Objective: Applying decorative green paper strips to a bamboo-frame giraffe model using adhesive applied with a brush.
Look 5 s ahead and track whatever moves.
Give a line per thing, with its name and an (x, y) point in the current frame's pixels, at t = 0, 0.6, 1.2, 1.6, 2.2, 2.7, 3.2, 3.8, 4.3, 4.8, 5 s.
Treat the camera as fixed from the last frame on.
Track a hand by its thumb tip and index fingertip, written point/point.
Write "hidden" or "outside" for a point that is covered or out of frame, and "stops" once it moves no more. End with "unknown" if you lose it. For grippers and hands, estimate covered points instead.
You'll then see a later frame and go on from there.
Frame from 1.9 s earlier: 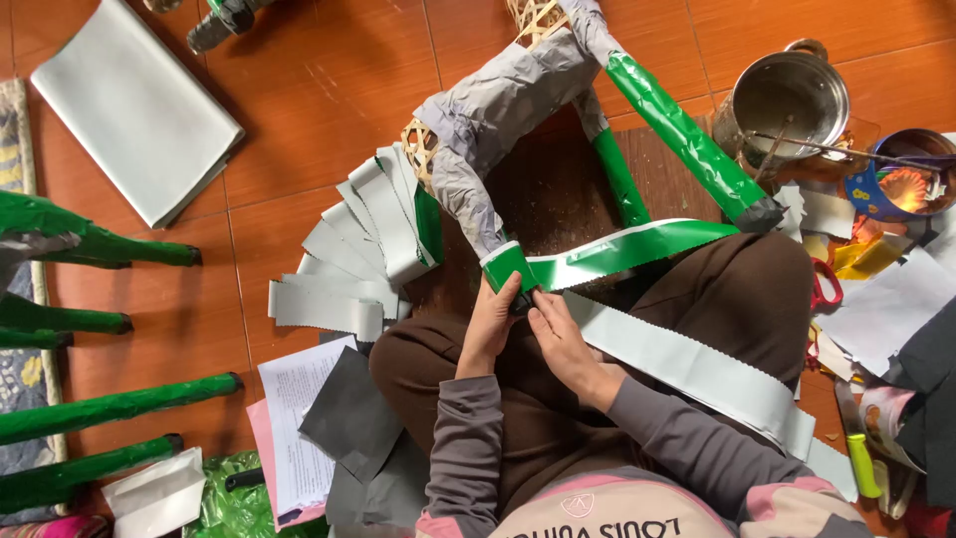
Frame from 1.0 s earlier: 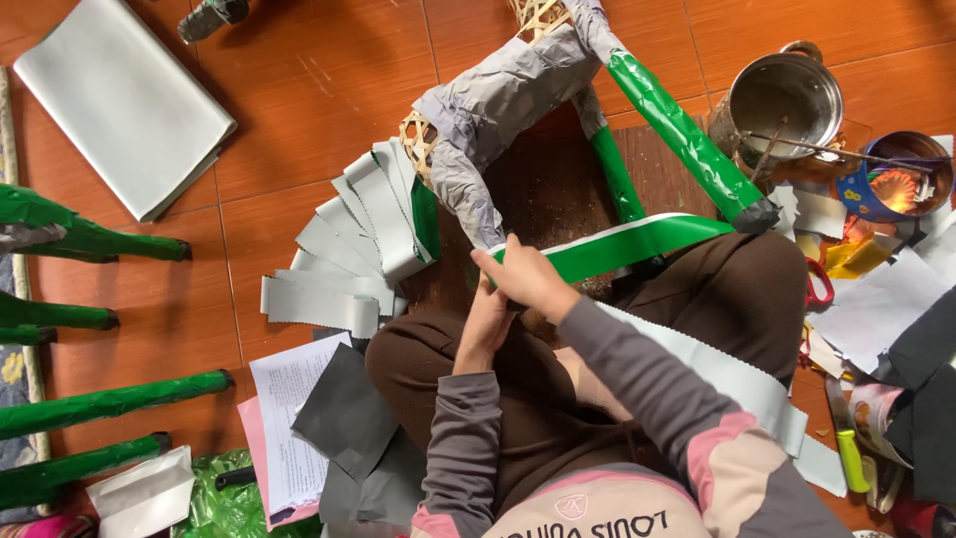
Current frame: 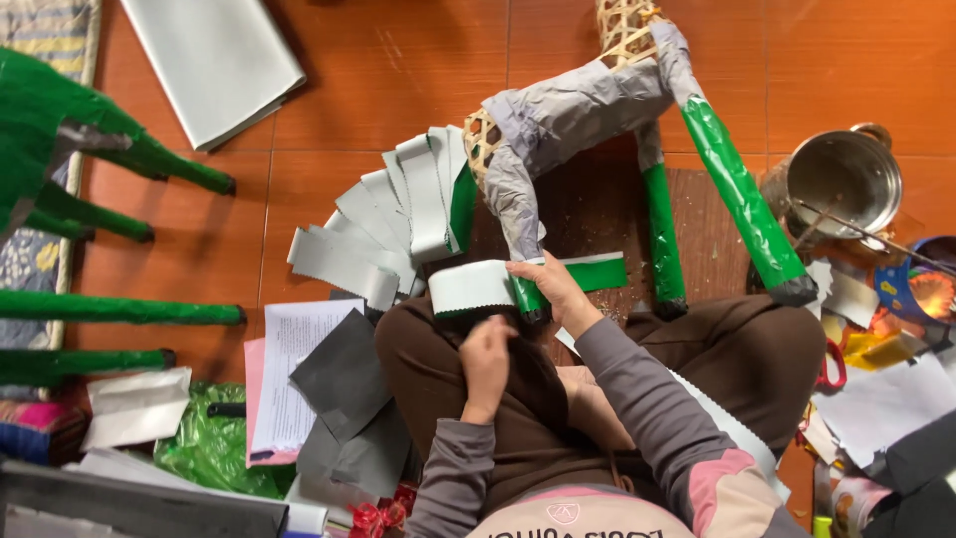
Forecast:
long green paper strip with white back: (485, 285) (503, 179) (543, 230) (579, 239) (458, 262) (638, 201) (593, 238) (442, 229) (575, 186) (506, 239) (485, 239)
left hand: (498, 321)/(507, 329) (546, 236)/(542, 244) (545, 280)/(511, 251) (534, 273)/(509, 252) (452, 254)/(400, 240) (538, 249)/(498, 212) (535, 263)/(494, 229) (451, 213)/(391, 195) (530, 233)/(457, 209) (530, 246)/(470, 219) (528, 254)/(467, 219)
right hand: (511, 263)/(512, 254) (515, 278)/(523, 253) (593, 248)/(592, 241) (533, 285)/(531, 268) (502, 254)/(496, 256) (556, 244)/(544, 259) (534, 246)/(527, 235) (502, 233)/(516, 215) (548, 211)/(544, 225) (500, 203)/(499, 206) (496, 195)/(483, 213)

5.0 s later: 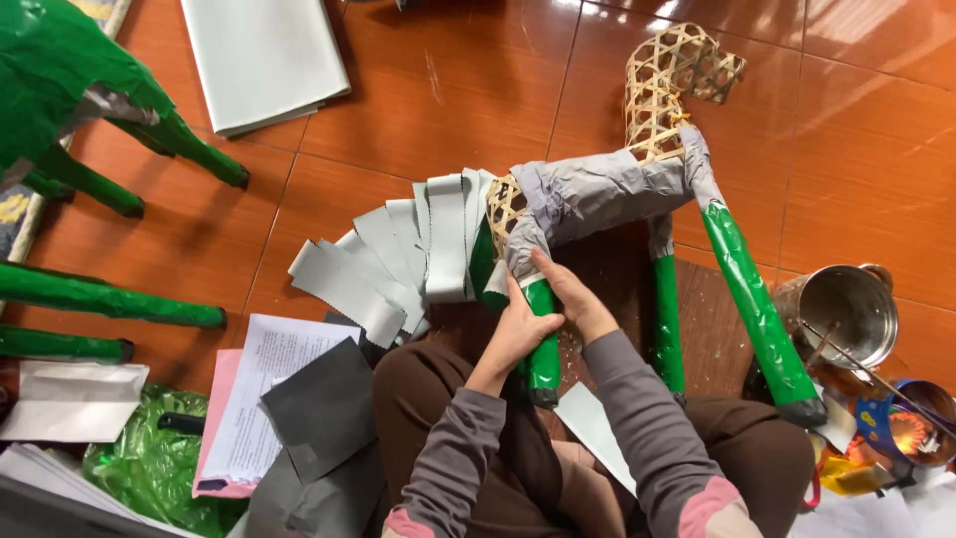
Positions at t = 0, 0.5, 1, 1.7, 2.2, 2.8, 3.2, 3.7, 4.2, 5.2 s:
bamboo-frame animal model with green legs: (605, 194) (596, 204) (600, 209) (619, 192) (564, 154) (549, 170) (525, 151) stops
long green paper strip with white back: (508, 287) (501, 275) (509, 264) (542, 217) (604, 226) (594, 222) (553, 161) stops
green paper strip with white back: (590, 426) (590, 426) (590, 426) (590, 426) (590, 426) (590, 426) (590, 425) (652, 526) (663, 520) (590, 477)
left hand: (559, 316)/(501, 265) (540, 273)/(499, 239) (512, 250)/(512, 240) (507, 288)/(480, 268) (488, 365)/(492, 311) (486, 376)/(488, 316) (472, 396)/(505, 354) (586, 434)/(583, 392) (654, 491)/(677, 452) (631, 490)/(640, 472)
right hand: (535, 249)/(515, 262) (537, 260)/(519, 257) (535, 259)/(516, 267) (564, 312)/(559, 286) (605, 371)/(588, 323) (604, 373)/(599, 316) (620, 468)/(637, 413) (634, 448)/(631, 438) outside (664, 504)/(657, 482)

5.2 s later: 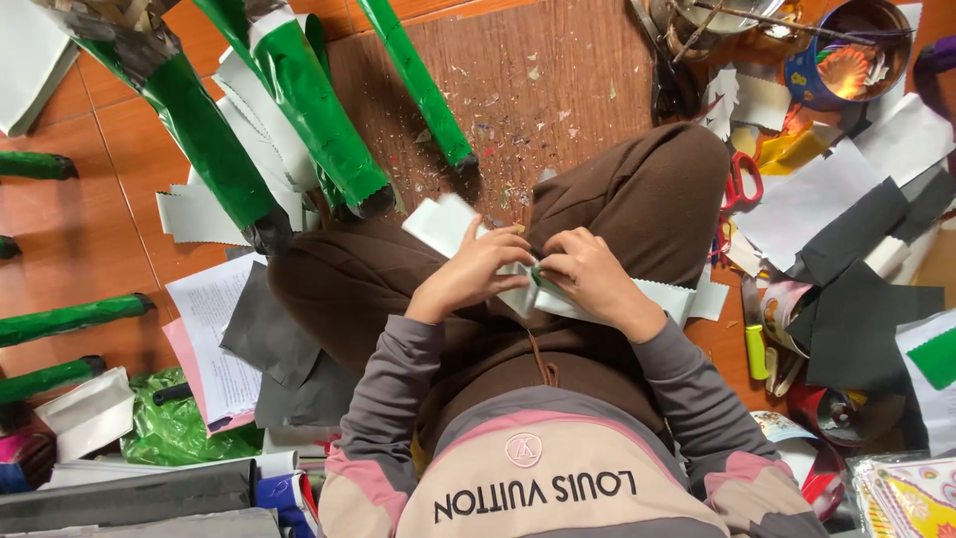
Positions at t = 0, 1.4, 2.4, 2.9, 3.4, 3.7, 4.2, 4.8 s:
green paper strip with white back: (530, 284) (527, 283) (481, 209) (502, 206) (499, 184) (538, 85) (521, 97) (516, 107)
green paper strip with white back: hidden hidden hidden hidden hidden hidden (537, 150) (531, 79)
thin wooden glue brush: (696, 33) (696, 33) (696, 33) (696, 33) (696, 33) (696, 33) (726, 3) (667, 30)
left hand: (523, 282)/(528, 263) (539, 242)/(535, 226) (473, 201)/(473, 214) (514, 161)/(520, 158) (513, 160)/(505, 119) (507, 172)/(506, 160) (497, 174)/(500, 170) (494, 178)/(494, 180)
right hand: (551, 279)/(538, 264) (541, 203)/(525, 151) (529, 108)/(538, 107) (416, 338)/(431, 309) (520, 103)/(515, 98) outside (724, 20)/(725, 15) (671, 70)/(665, 53)

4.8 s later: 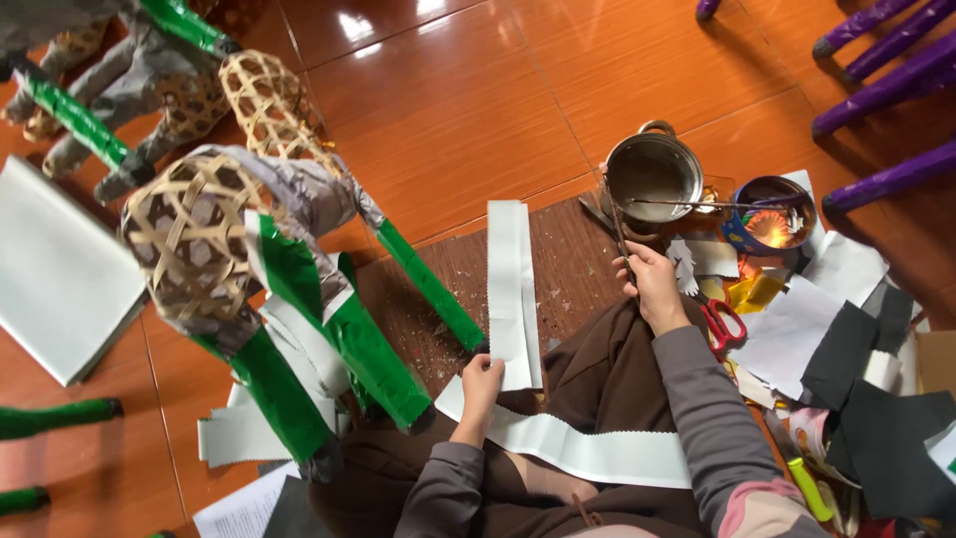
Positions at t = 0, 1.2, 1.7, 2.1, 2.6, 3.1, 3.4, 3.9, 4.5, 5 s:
green paper strip with white back: (508, 296) (488, 286) (489, 290) (490, 333) (499, 352) (502, 397) (510, 414) outside outside (404, 480)
thin wooden glue brush: (618, 227) (534, 364) (538, 416) (506, 304) (499, 281) (646, 221) (663, 255) stops
left hand: (500, 360)/(500, 360) (504, 363)/(513, 355) (492, 357)/(503, 352) (494, 399)/(504, 389) (502, 417)/(513, 408) (509, 444)/(513, 425) (512, 428)/(499, 391) outside outside (405, 442)/(398, 427)
right hand: (631, 254)/(622, 241) (578, 409)/(557, 381) (586, 467)/(568, 438) (542, 338)/(527, 312) (529, 320)/(517, 293) (645, 268)/(649, 237) (539, 450)/(536, 432) outside outside outside

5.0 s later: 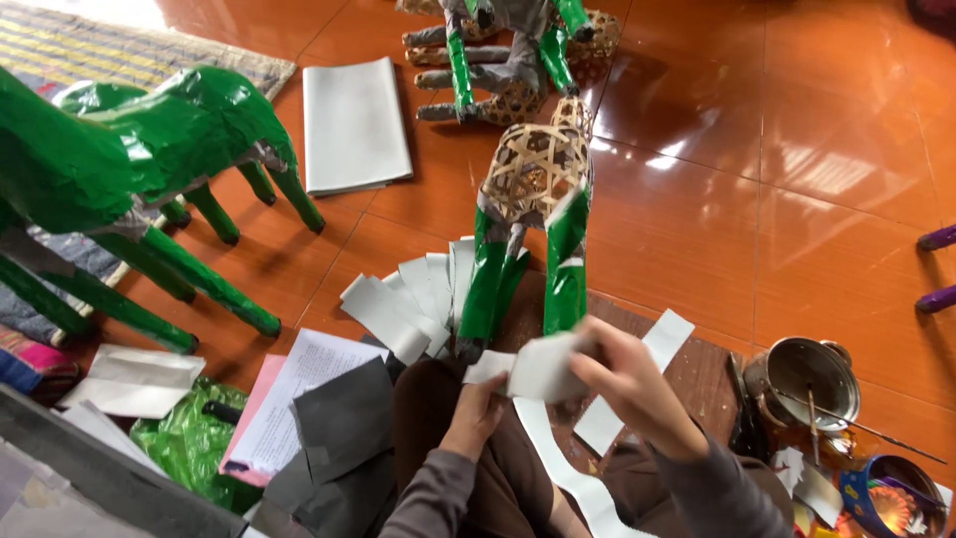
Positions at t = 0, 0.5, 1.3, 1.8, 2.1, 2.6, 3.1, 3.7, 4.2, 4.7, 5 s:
bamboo-frame animal model with green legs: (538, 187) (538, 187) (538, 187) (538, 187) (538, 187) (560, 197) (565, 209) (558, 205) (550, 211) (555, 200) (562, 201)
long green paper strip with white back: (566, 229) (566, 229) hidden hidden hidden (602, 223) (611, 241) (612, 234) (604, 245) (612, 230) (608, 250)
green paper strip with white back: (530, 369) (545, 219) (546, 214) (545, 226) (537, 212) (520, 211) (523, 212) (527, 223) (517, 234) (527, 220) (533, 233)
left hand: (504, 373)/(503, 361) (472, 242)/(478, 250) (518, 210)/(515, 206) (508, 225)/(507, 221) (517, 254)/(534, 215) (502, 217)/(507, 192) (502, 196)/(510, 190) (507, 194)/(518, 187) (493, 182)/(501, 205) (530, 324)/(515, 277) (533, 331)/(516, 278)
right hand: (573, 360)/(573, 362) (585, 180)/(582, 188) (586, 197)/(578, 195) (577, 213)/(583, 225) (554, 191)/(552, 197) (548, 239)/(548, 208) (550, 233)/(570, 191) (548, 231)/(569, 189) (539, 233)/(554, 191) (552, 245)/(561, 207) (575, 346)/(620, 312)

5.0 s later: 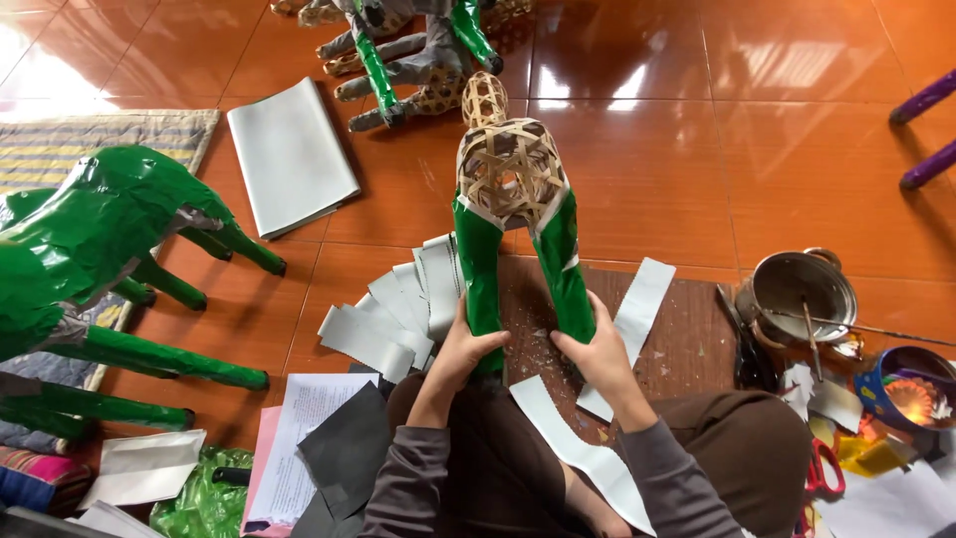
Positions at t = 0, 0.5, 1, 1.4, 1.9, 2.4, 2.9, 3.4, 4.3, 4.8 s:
bamboo-frame animal model with green legs: (511, 187) (533, 191) (505, 178) (510, 176) (503, 180) (484, 174) (492, 156) stops
long green paper strip with white back: (557, 236) (582, 233) (539, 223) (547, 224) (540, 225) (522, 207) (527, 191) stops
green paper strip with white back: (478, 239) (498, 236) (463, 221) (468, 217) (462, 220) (447, 210) (453, 197) stops
thin wooden glue brush: (811, 338) (811, 338) (811, 338) (811, 338) (811, 338) (811, 338) (811, 338) (827, 325) (745, 295) (630, 279)
left hand: (509, 335)/(481, 283) (509, 343)/(475, 280) (469, 326)/(434, 259) (471, 331)/(429, 267) (474, 333)/(429, 271) (454, 316)/(411, 274) (553, 393)/(552, 392) (607, 399)/(591, 371) (597, 400)/(597, 384) (593, 405)/(598, 395)
right hand: (555, 337)/(593, 288) (576, 330)/(579, 302) (520, 326)/(540, 289) (533, 326)/(543, 289) (532, 333)/(542, 295) (521, 337)/(552, 289) (588, 337)/(599, 304) (826, 351)/(835, 348) (741, 338)/(734, 325) (648, 327)/(644, 299)

